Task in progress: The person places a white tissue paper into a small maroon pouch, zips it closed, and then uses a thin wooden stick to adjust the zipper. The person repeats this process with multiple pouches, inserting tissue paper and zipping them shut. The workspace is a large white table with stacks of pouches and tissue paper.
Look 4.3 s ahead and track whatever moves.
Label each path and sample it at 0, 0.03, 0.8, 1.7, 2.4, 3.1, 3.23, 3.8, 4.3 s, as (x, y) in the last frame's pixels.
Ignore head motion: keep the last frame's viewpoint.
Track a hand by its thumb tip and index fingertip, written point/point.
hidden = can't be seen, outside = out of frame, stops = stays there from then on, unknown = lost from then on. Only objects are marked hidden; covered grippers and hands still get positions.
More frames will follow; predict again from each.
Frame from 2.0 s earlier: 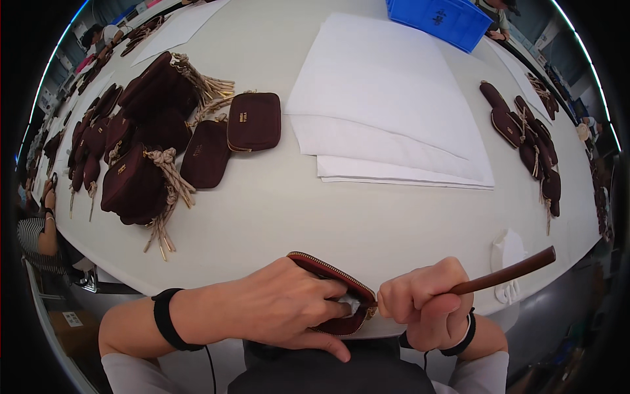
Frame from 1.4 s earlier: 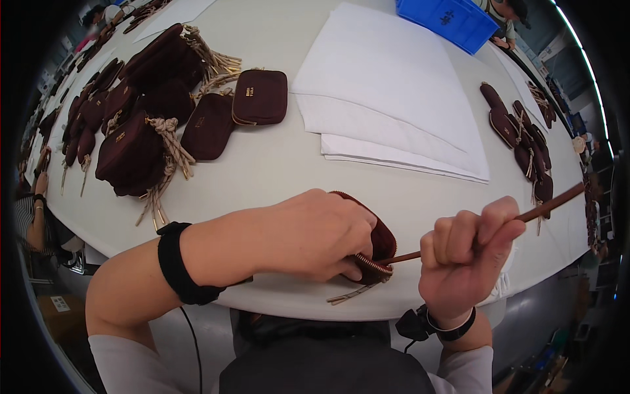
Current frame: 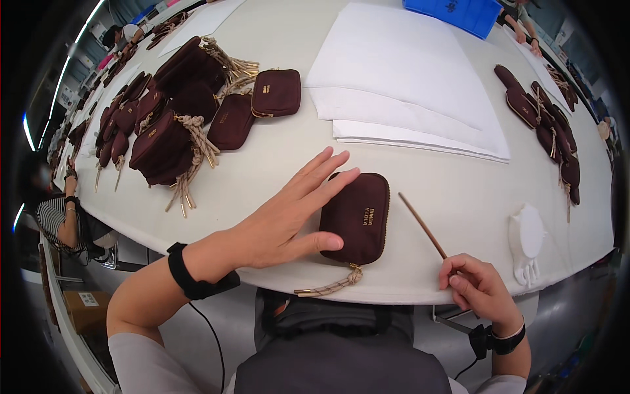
maroon zip pouch with cord tassel: (355, 218) (355, 218) (342, 231) (322, 218) (311, 221) (333, 246) (330, 242) (325, 248) (320, 252)
thin wooden stick: (431, 238) (429, 242) (412, 259) (390, 240) (387, 259) (389, 272) (383, 270) (372, 255) hidden
left hand: (343, 252)/(355, 172) (339, 256)/(348, 172) (360, 300)/(371, 231) (365, 282)/(369, 216) (292, 223)/(296, 182) (354, 298)/(359, 239) (353, 286)/(361, 242) (339, 288)/(356, 255) (335, 295)/(343, 255)
right hand: (452, 286)/(441, 276) (452, 284)/(441, 271) (421, 266)/(399, 251) (402, 252)/(384, 231) (416, 267)/(401, 251) (400, 276)/(385, 263) (397, 277)/(383, 264) (390, 283)/(385, 275) (371, 289)/(361, 284)

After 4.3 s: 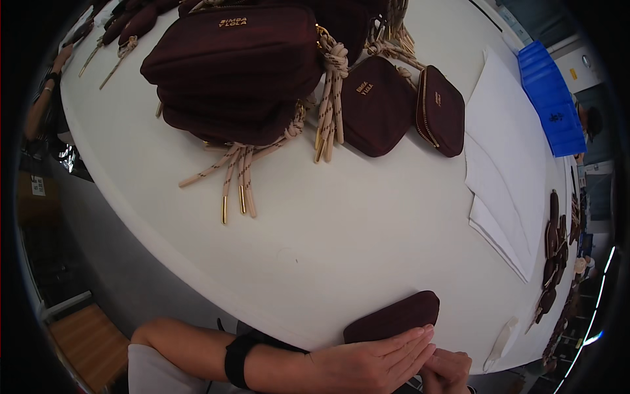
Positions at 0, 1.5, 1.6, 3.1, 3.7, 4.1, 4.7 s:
maroon zip pouch with cord tassel: (396, 323) (394, 314) (396, 315) (467, 264) (464, 261) (469, 246) (470, 237)
thin wooden stick: hidden (466, 324) (474, 312) (521, 281) stops
left hand: (405, 374)/(427, 341) (394, 375)/(432, 354) (393, 378)/(434, 358) (480, 214)/(466, 216) (474, 218)/(463, 218) (474, 174)/(461, 182) (466, 212)/(454, 191)
right hand: (419, 363)/(416, 360) (471, 336)/(469, 326) (481, 328)/(479, 318) (494, 264)/(480, 238) (501, 259)/(477, 238) (493, 264)/(481, 240) (494, 257)/(484, 241)

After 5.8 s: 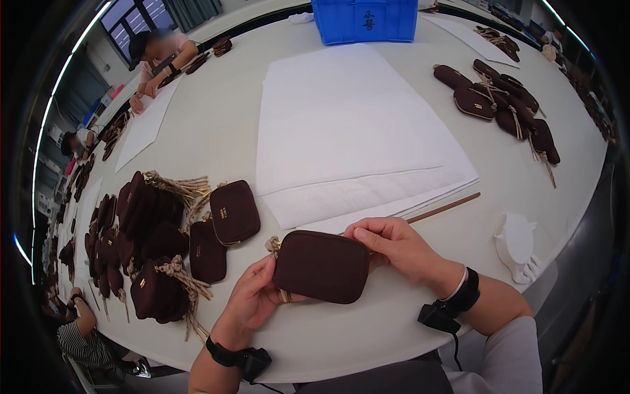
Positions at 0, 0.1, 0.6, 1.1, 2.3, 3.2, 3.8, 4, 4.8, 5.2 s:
maroon zip pouch with cord tassel: (321, 266) (320, 266) (319, 266) (305, 261) (353, 317) (361, 321) (361, 319) (360, 319) (361, 317) (362, 322)
left hand: (267, 258)/(297, 255) (267, 258)/(296, 255) (295, 283)/(294, 252) (297, 294)/(283, 258) (326, 330)/(326, 294) (338, 317)/(339, 302) (336, 315)/(338, 299) (334, 315)/(336, 300) (335, 313)/(335, 299) (338, 308)/(336, 298)
right hand: (356, 229)/(342, 240) (356, 229)/(341, 241) (355, 233)/(340, 242) (349, 249)/(337, 231) (350, 313)/(339, 289) (365, 167)/(351, 165) (354, 167)/(351, 163) (350, 162)/(349, 160) (356, 152)/(360, 150) (349, 172)/(374, 183)

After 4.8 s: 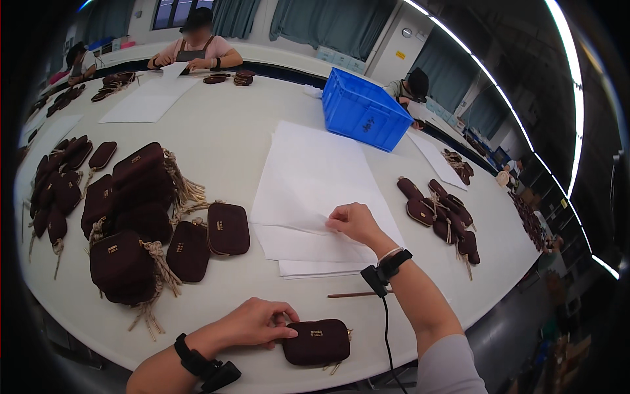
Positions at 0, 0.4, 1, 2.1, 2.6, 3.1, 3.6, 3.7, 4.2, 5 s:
maroon zip pouch with cord tassel: (316, 342) (317, 347) (314, 354) outside (314, 386) (318, 388) (309, 390) (305, 389) (312, 393) (314, 388)
white tissue paper sheet: (317, 179) (322, 190) (342, 223) (319, 291) (308, 274) (300, 278) (294, 282) (297, 282) (300, 289) (273, 296)
left hand: (297, 335)/(293, 326) (297, 332)/(295, 325) (296, 341)/(296, 334) outside/(316, 390) outside/(306, 382) (301, 389)/(307, 379) outside/(298, 386) outside/(297, 388) outside/(294, 390) outside/(313, 368)
right hand: (330, 222)/(332, 222) (341, 231)/(353, 243) (356, 282)/(356, 287) (327, 375)/(313, 372) (325, 386)/(321, 386) outside/(310, 393) outside/(304, 390) (313, 386)/(297, 377) outside (355, 369)/(342, 355)

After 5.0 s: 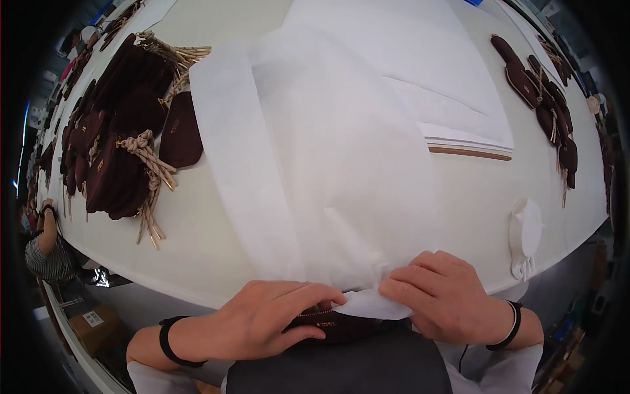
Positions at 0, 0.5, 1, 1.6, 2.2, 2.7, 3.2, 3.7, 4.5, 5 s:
maroon zip pouch with cord tassel: (335, 324) (350, 337) (343, 328) (346, 334) (337, 331) (323, 335) (331, 331) (333, 328) stops
white tissue paper sheet: (320, 167) (346, 173) (346, 186) (339, 173) (405, 181) (423, 205) (360, 165) (372, 178) (363, 185) (354, 193)
left hand: (325, 337)/(342, 293) (351, 356)/(333, 335) (351, 340)/(351, 311) (341, 349)/(334, 335) (331, 335)/(323, 318) (296, 325)/(292, 314) (306, 341)/(302, 320) (305, 328)/(300, 310) (302, 338)/(296, 307) (309, 336)/(300, 318)
right hand: (402, 304)/(389, 282) (373, 317)/(367, 311) (403, 307)/(405, 292) (380, 332)/(370, 314) (370, 339)/(357, 327) (363, 339)/(366, 328) (372, 334)/(368, 313) (394, 305)/(377, 293) (385, 333)/(372, 311) (373, 329)/(374, 316)

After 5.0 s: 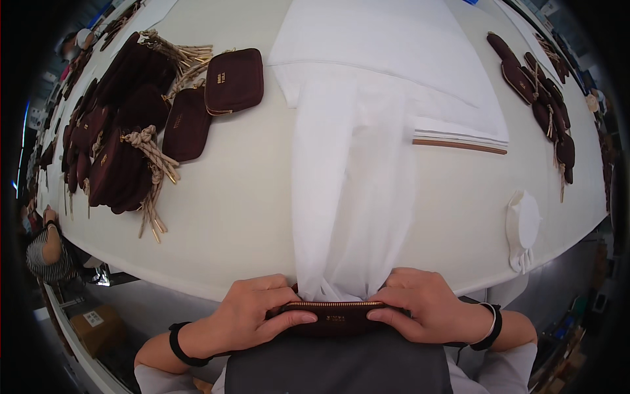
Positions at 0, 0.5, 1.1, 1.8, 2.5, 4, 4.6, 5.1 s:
white tissue paper sheet: (352, 187) (363, 185) (352, 182) (386, 186) (376, 232) (340, 244) (342, 255) (339, 250)
left hand: (309, 327)/(300, 310) (314, 317)/(318, 272) (307, 308)/(301, 286) (296, 315)/(301, 299) (301, 318)/(296, 314) (291, 313)/(287, 299) (303, 320)/(303, 308) (319, 320)/(318, 289)
right hand: (373, 320)/(373, 308) (372, 312)/(365, 278) (373, 317)/(365, 294) (375, 319)/(373, 288) (368, 329)/(374, 311) (375, 318)/(373, 304) (376, 330)/(366, 305) (374, 317)/(369, 290)

